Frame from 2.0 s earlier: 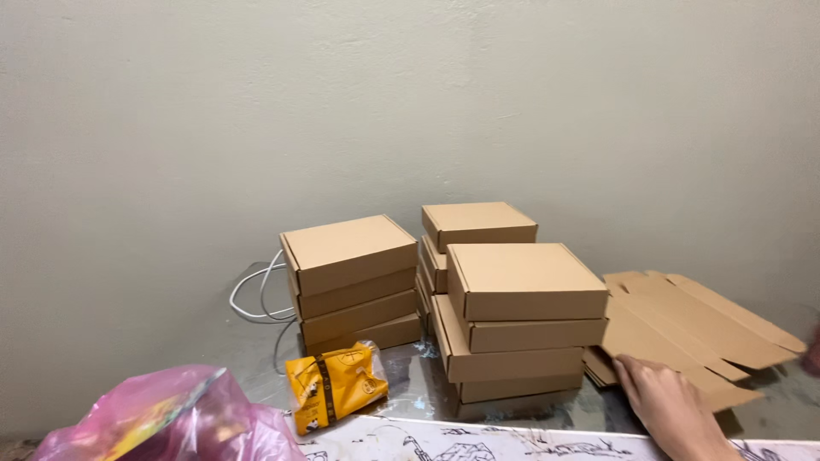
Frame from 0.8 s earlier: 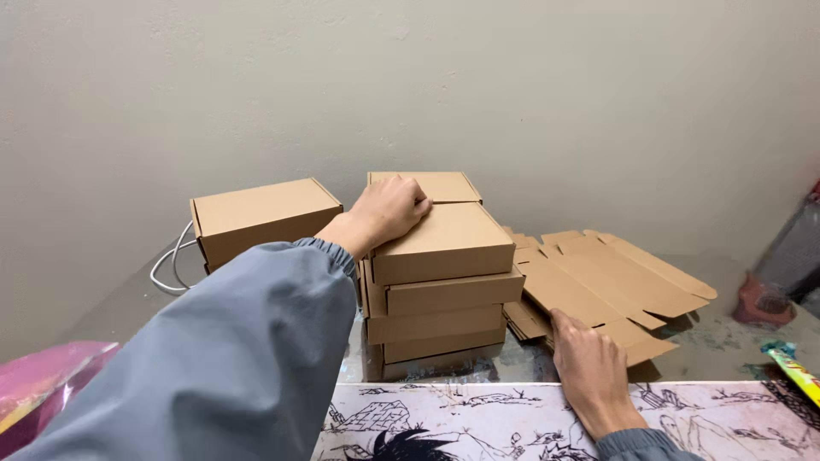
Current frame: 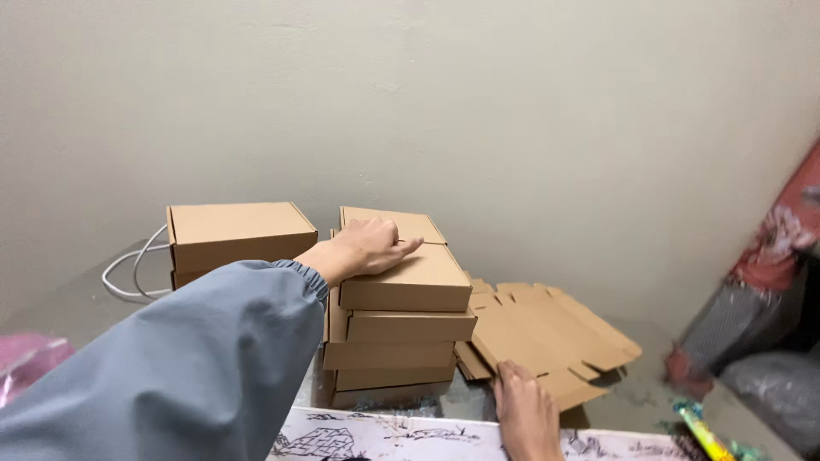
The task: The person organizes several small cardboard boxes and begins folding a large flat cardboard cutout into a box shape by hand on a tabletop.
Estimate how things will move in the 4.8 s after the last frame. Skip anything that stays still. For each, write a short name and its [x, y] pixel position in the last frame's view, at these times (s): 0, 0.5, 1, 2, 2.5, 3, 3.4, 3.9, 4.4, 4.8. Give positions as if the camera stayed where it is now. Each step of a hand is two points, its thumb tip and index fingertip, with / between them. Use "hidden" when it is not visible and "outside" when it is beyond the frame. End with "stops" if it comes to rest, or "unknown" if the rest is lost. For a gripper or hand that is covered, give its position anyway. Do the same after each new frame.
small closed brown cardboard box: [405, 274] [387, 301] [321, 432] stops
flat brown cardboard box cutout: [543, 337] [541, 349] [541, 346] [796, 238] outside outside outside outside outside outside
left hand: [423, 240]/[377, 257] [419, 242]/[395, 246] [416, 209]/[389, 241] [336, 458]/[359, 436] outside outside/[347, 438] outside/[340, 436] outside/[348, 431] outside/[348, 436] outside/[345, 448]
right hand: [493, 379]/[500, 381] [503, 380]/[504, 369] [506, 375]/[506, 368] outside outside outside [427, 448]/[437, 422] outside/[456, 437] outside/[455, 445] outside/[458, 448]

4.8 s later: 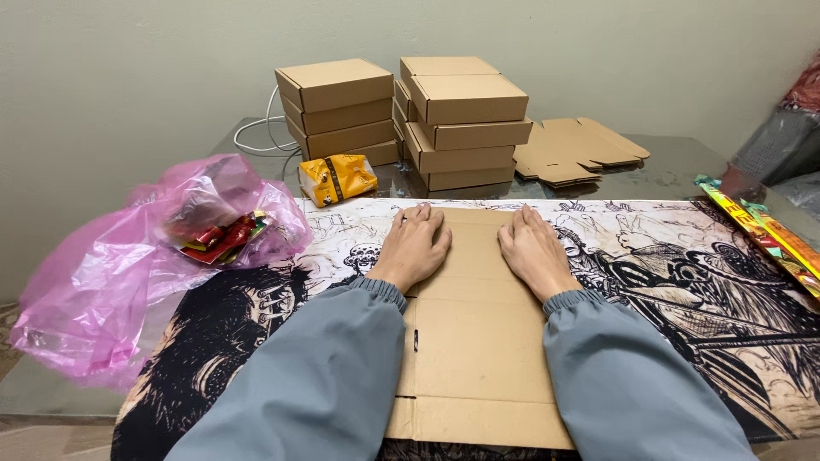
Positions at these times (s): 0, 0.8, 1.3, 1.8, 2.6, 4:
left hand: [451, 229]/[443, 212] [494, 444]/outside unknown

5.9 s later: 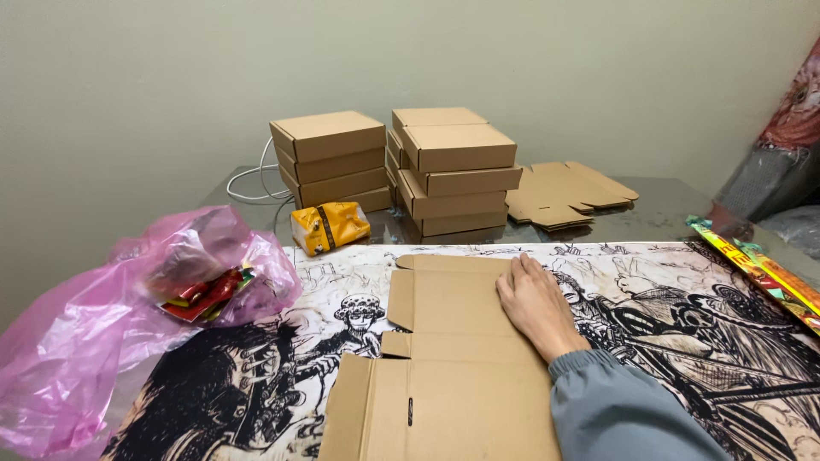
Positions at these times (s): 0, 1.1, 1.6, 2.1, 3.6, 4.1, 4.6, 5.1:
flat brown cardboard box cutout: [477, 371] [476, 372] [476, 368] [475, 360] stops
right hand: [501, 275]/[513, 259] [501, 277]/[515, 262] [500, 276]/[514, 260] [498, 274]/[511, 259] [492, 264]/[508, 251] [493, 268]/[507, 253] [494, 269]/[509, 268] [496, 271]/[513, 277]

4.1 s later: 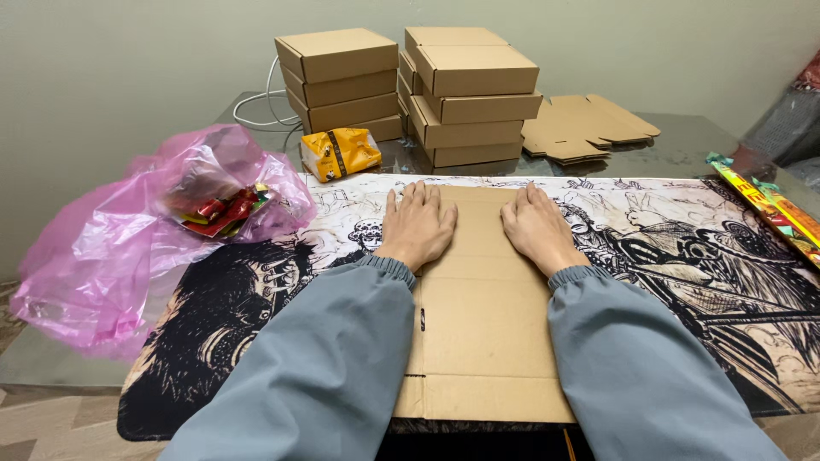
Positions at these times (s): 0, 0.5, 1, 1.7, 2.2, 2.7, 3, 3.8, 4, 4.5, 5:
left hand: [454, 206]/[436, 189] [453, 205]/[437, 189] [453, 208]/[432, 190] [453, 206]/[431, 189] [450, 206]/[430, 190] [461, 208]/[452, 196] [459, 208]/[451, 194] [460, 210]/[452, 199] stops
right hand: [506, 204]/[521, 190] [506, 205]/[522, 204] [509, 206]/[525, 214] [511, 207]/[523, 211] [510, 207]/[522, 224] [505, 206]/[514, 225] [504, 206]/[513, 222] [499, 208]/[509, 226] [495, 206]/[501, 214] [494, 210]/[503, 220] [478, 215]/[495, 211]

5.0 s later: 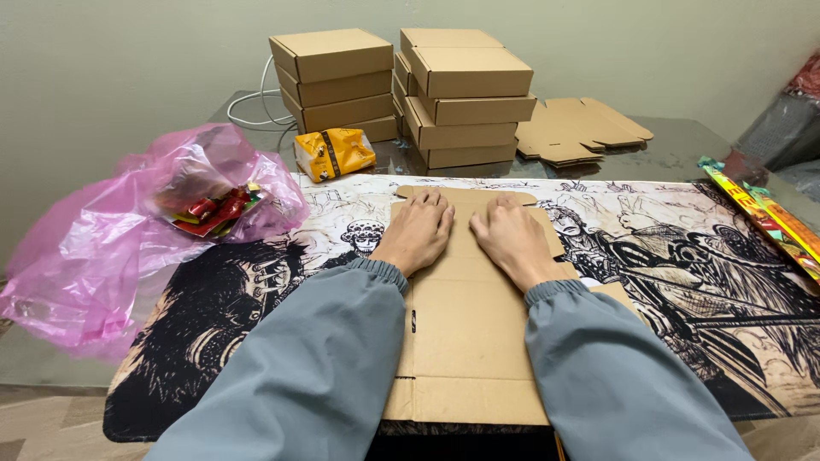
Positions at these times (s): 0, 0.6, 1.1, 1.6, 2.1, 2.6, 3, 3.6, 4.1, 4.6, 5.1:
flat brown cardboard box cutout: [470, 288] [473, 289] [473, 287] [468, 278] [469, 279] [468, 281] [470, 280] [475, 279] [472, 278] [470, 272] [467, 268]
left hand: [454, 210]/[449, 203] [445, 175]/[449, 199] [440, 169]/[436, 182] [436, 163]/[440, 182] [448, 177]/[440, 186] [452, 186]/[437, 189] [454, 191]/[434, 193] [445, 212]/[433, 195] [441, 216]/[426, 200] [433, 211]/[421, 200] [434, 211]/[425, 198]
right hand: [474, 218]/[490, 214] [416, 224]/[417, 200] [413, 237]/[408, 218] [415, 233]/[413, 208] [423, 237]/[420, 216] [423, 223]/[423, 193] [473, 211]/[479, 202] [508, 213]/[513, 200] [512, 216]/[518, 222] [508, 211]/[512, 206] [498, 216]/[513, 202]

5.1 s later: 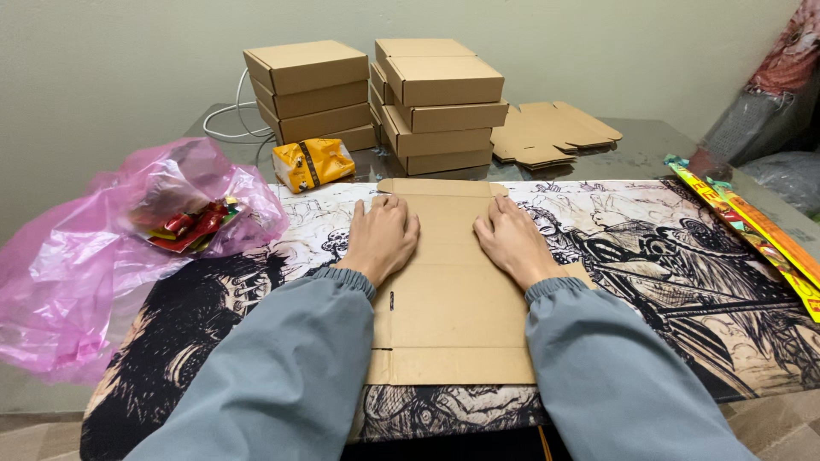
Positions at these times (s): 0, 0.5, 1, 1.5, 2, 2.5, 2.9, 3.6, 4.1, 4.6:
flat brown cardboard box cutout: [448, 271] [448, 270] [448, 270] [449, 272] [447, 260] [445, 257] [445, 260] [445, 251] stops
left hand: [413, 216]/[404, 204] [418, 224]/[406, 205] [420, 227]/[403, 212] [415, 231]/[398, 221] [415, 229]/[397, 210] [415, 241]/[396, 216] [415, 244]/[396, 224] [421, 245]/[414, 227] [429, 247]/[422, 225] [431, 247]/[426, 227]
right hand: [476, 219]/[491, 205] [481, 220]/[489, 210] [484, 224]/[493, 230] [491, 228]/[496, 237] [485, 226]/[493, 215] [483, 232]/[496, 221] [488, 240]/[502, 256] [484, 238]/[495, 232] [442, 241]/[464, 229] [437, 246]/[456, 225]

